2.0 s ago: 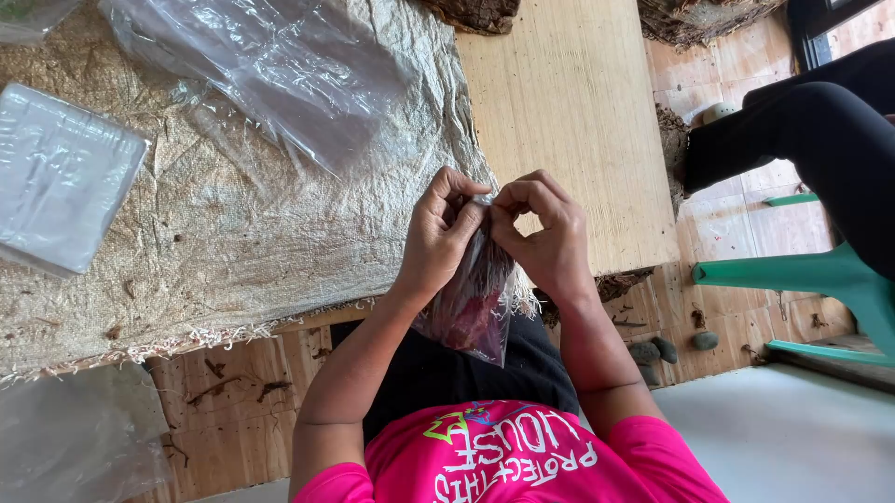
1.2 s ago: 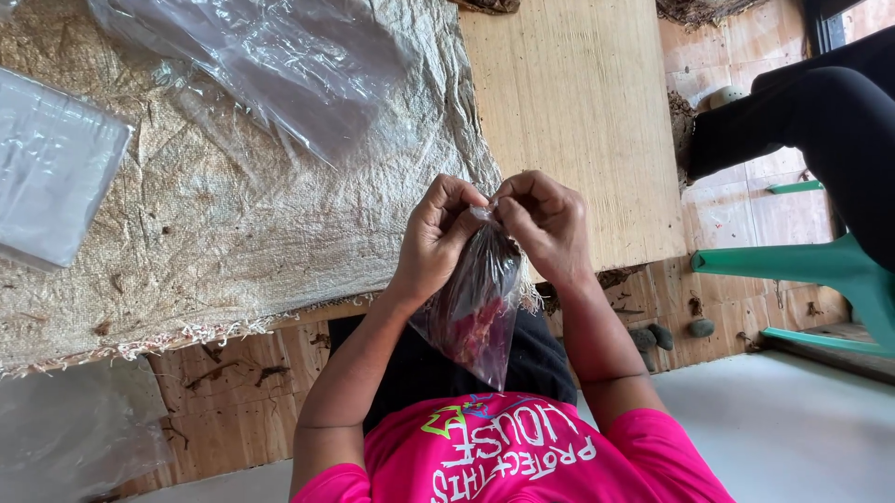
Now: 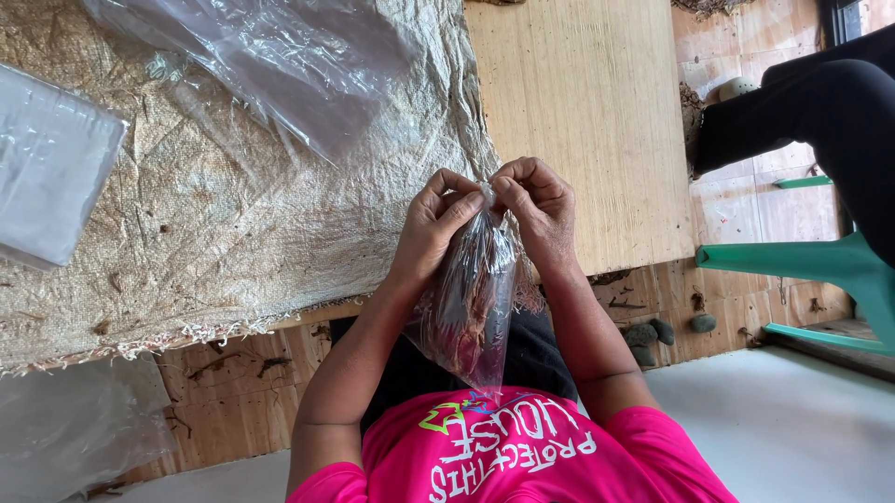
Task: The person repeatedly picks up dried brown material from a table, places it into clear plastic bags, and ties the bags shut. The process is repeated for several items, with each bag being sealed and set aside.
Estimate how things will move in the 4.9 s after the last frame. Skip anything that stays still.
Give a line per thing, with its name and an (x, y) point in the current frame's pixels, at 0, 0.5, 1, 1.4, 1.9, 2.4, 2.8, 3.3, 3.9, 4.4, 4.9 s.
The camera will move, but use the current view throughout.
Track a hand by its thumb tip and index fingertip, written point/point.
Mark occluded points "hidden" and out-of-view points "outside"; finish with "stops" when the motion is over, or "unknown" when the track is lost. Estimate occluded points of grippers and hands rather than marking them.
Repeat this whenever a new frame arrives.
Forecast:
clear bag filled with dried brown leaves: (470, 296) (476, 293) (477, 269) (475, 268) (477, 273) (497, 204) (489, 88) (469, 92) (489, 115) (455, 100) (479, 107)
left hand: (484, 193)/(480, 187) (489, 202)/(482, 187) (463, 191)/(449, 147) (454, 180)/(444, 145) (434, 167)/(437, 161) (505, 224)/(458, 128) (490, 119)/(449, 40) (467, 113)/(417, 63) (484, 143)/(447, 61) (457, 110)/(413, 72) (472, 112)/(446, 95)
right hand: (496, 180)/(496, 183) (508, 168)/(505, 171) (467, 244)/(474, 160) (469, 243)/(470, 162) (464, 255)/(463, 179) (611, 185)/(561, 109) (606, 146)/(561, 115) (516, 176)/(532, 119) (557, 149)/(569, 152) (500, 192)/(540, 120) (478, 195)/(493, 163)

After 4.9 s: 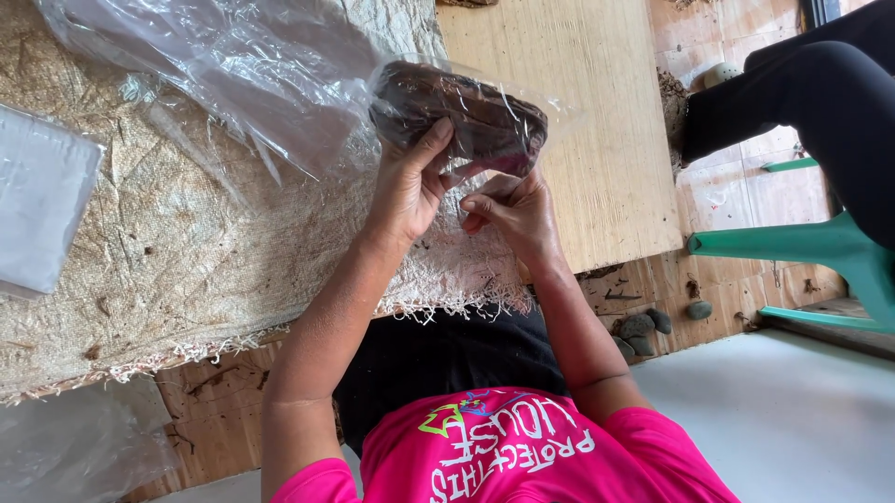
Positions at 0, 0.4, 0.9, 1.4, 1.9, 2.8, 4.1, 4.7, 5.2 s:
clear bag filled with dried brown leaves: (459, 119) (478, 129) (473, 142) (476, 146) (456, 135) (429, 115) (446, 140) (442, 126) (481, 134)
left hand: (451, 125)/(424, 109) (503, 179)/(402, 65) (391, 90)/(384, 75) (366, 83)/(363, 84) (415, 111)/(431, 88) (439, 123)/(397, 76) (427, 120)/(397, 72) (414, 136)/(374, 84) (455, 164)/(419, 108)
right hand: (463, 205)/(477, 173) (529, 168)/(534, 150) (529, 162)/(530, 151) (565, 148)/(544, 148) (477, 297)/(451, 224) (470, 213)/(521, 132) (575, 160)/(570, 153) (503, 191)/(508, 192) (513, 191)/(514, 193)

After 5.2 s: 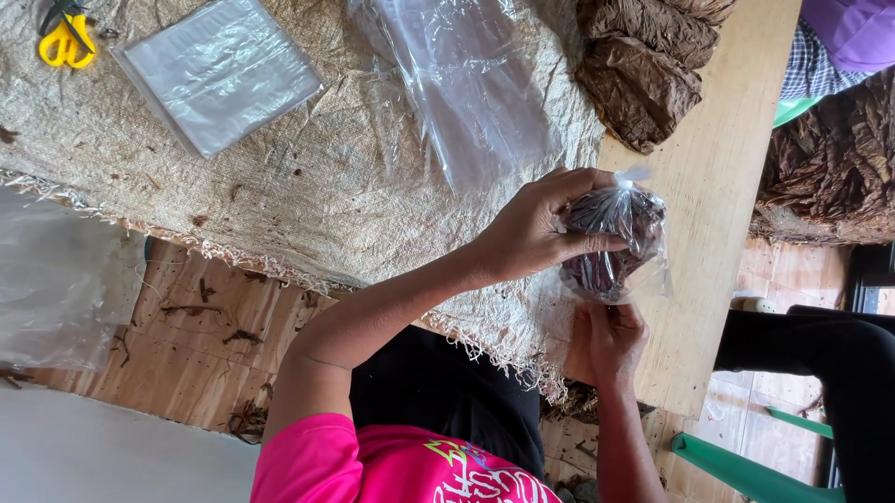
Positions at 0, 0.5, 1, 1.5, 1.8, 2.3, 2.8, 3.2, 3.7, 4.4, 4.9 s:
clear bag filled with dried brown leaves: (613, 238) (622, 201) (596, 304) (566, 351) hidden hidden hidden hidden hidden hidden hidden
folded bundle of dried brown leaves: (639, 89) (639, 89) (639, 89) (639, 89) (639, 89) (639, 89) (639, 89) (651, 97) (649, 107) (656, 132) (669, 121)
left hand: (618, 245)/(618, 194) (609, 210)/(608, 154) (604, 280)/(592, 251) (573, 320)/(565, 296) outside (479, 46)/(485, 29) (579, 46)/(585, 41) (614, 103)/(664, 77) (641, 105)/(637, 99) (635, 127)/(663, 124) (690, 125)/(705, 92)
right hand: (592, 296)/(591, 298) (591, 294)/(589, 288) (661, 302)/(693, 295) (638, 297)/(649, 289) (636, 295)/(639, 291) (629, 293)/(630, 288) (617, 297)/(618, 291) (618, 300)/(620, 292) (620, 301)/(620, 295) (625, 296)/(623, 291) (614, 301)/(613, 295)

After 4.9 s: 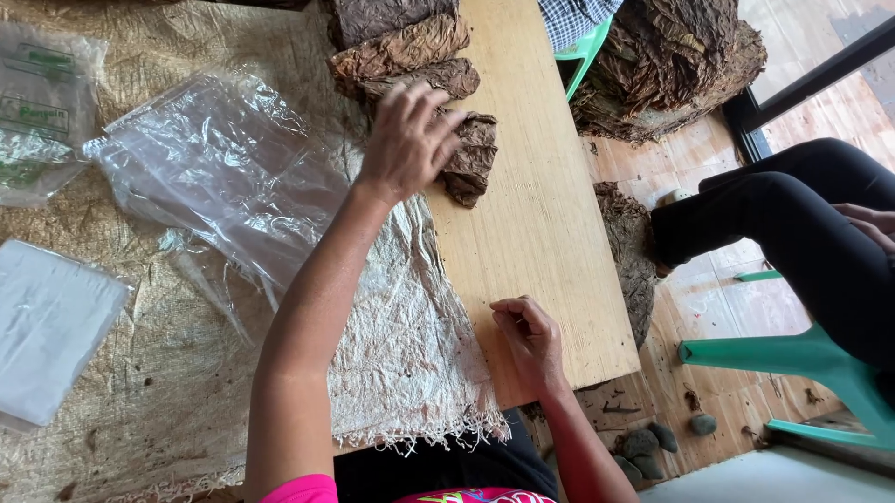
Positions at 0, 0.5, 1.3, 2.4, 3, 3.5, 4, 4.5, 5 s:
folded bundle of dried brown leaves: (447, 151) (447, 151) (413, 93) (467, 307) (462, 296) (461, 300) (466, 294) stops
left hand: (463, 138)/(461, 104) (397, 94)/(394, 70) (397, 113)/(386, 75) (427, 260)/(457, 255) (440, 258)/(458, 254) (431, 254)/(446, 262) (442, 280)/(456, 257) (438, 292)/(449, 251) (439, 307)/(430, 264)
right hand: (498, 316)/(493, 311) (497, 315)/(493, 310) (494, 319)/(490, 314) (471, 330)/(474, 315) (473, 330)/(459, 313) (456, 345)/(438, 331) (473, 318)/(472, 298) (485, 330)/(537, 274) (489, 324)/(492, 296)

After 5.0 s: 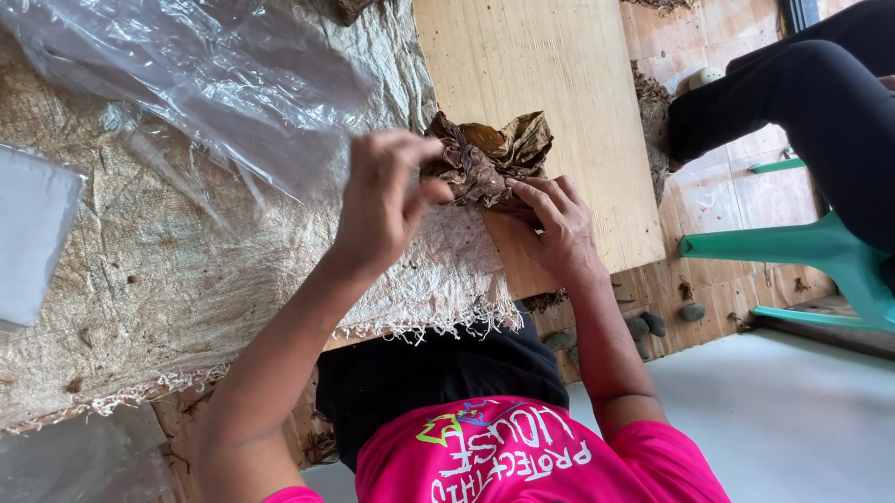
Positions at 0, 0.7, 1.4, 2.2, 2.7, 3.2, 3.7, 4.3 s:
folded bundle of dried brown leaves: (485, 166) (490, 183) (496, 181) (463, 195) (478, 229) (521, 193) (531, 187) (501, 160)
empty clear plastic bag: hidden hidden hidden hidden hidden (235, 80) (236, 112) (462, 182)
left hand: (451, 190)/(439, 140) (458, 204)/(452, 193) (467, 161)/(462, 149) (468, 162)/(463, 141) (468, 166)/(469, 181) (320, 131)/(303, 127) (279, 86)/(276, 88) (488, 176)/(476, 171)
right hand: (505, 212)/(510, 179) (527, 217)/(533, 193) (521, 186)/(541, 129) (477, 220)/(491, 173) (479, 240)/(494, 166) (532, 192)/(527, 166) (545, 191)/(538, 183) (498, 165)/(488, 150)

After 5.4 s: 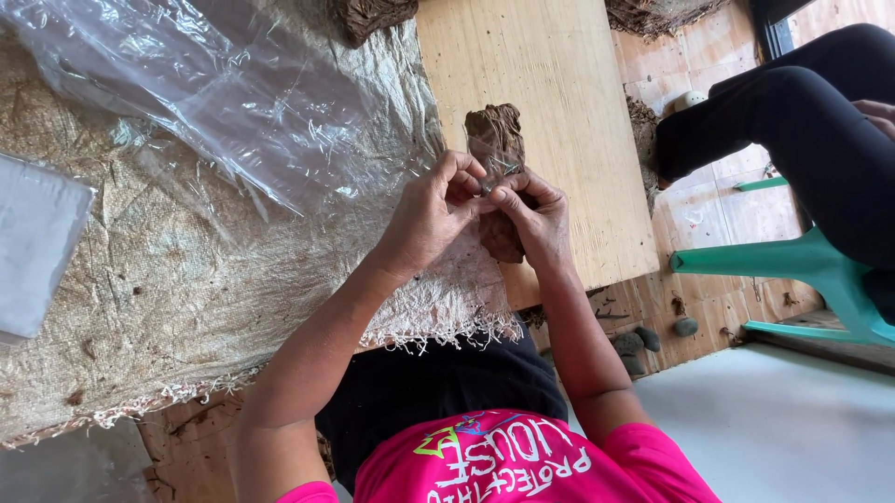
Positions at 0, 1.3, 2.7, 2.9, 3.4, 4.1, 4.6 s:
folded bundle of dried brown leaves: (498, 180) (501, 179) (530, 171) (531, 171) (530, 170) (546, 175) (622, 209)
empty clear plastic bag: (473, 193) (478, 193) (485, 215) (492, 208) (493, 196) (473, 185) (488, 176)
left hand: (496, 206)/(481, 173) (487, 209)/(501, 189) (491, 214)/(494, 191) (505, 254)/(509, 188) (483, 213)/(474, 212) (440, 182)/(430, 193) (456, 203)/(490, 151)
right hand: (488, 189)/(496, 192) (477, 202)/(487, 198) (502, 197)/(503, 195) (509, 192)/(513, 196) (512, 193)/(507, 190) (523, 186)/(529, 190) (596, 244)/(659, 209)

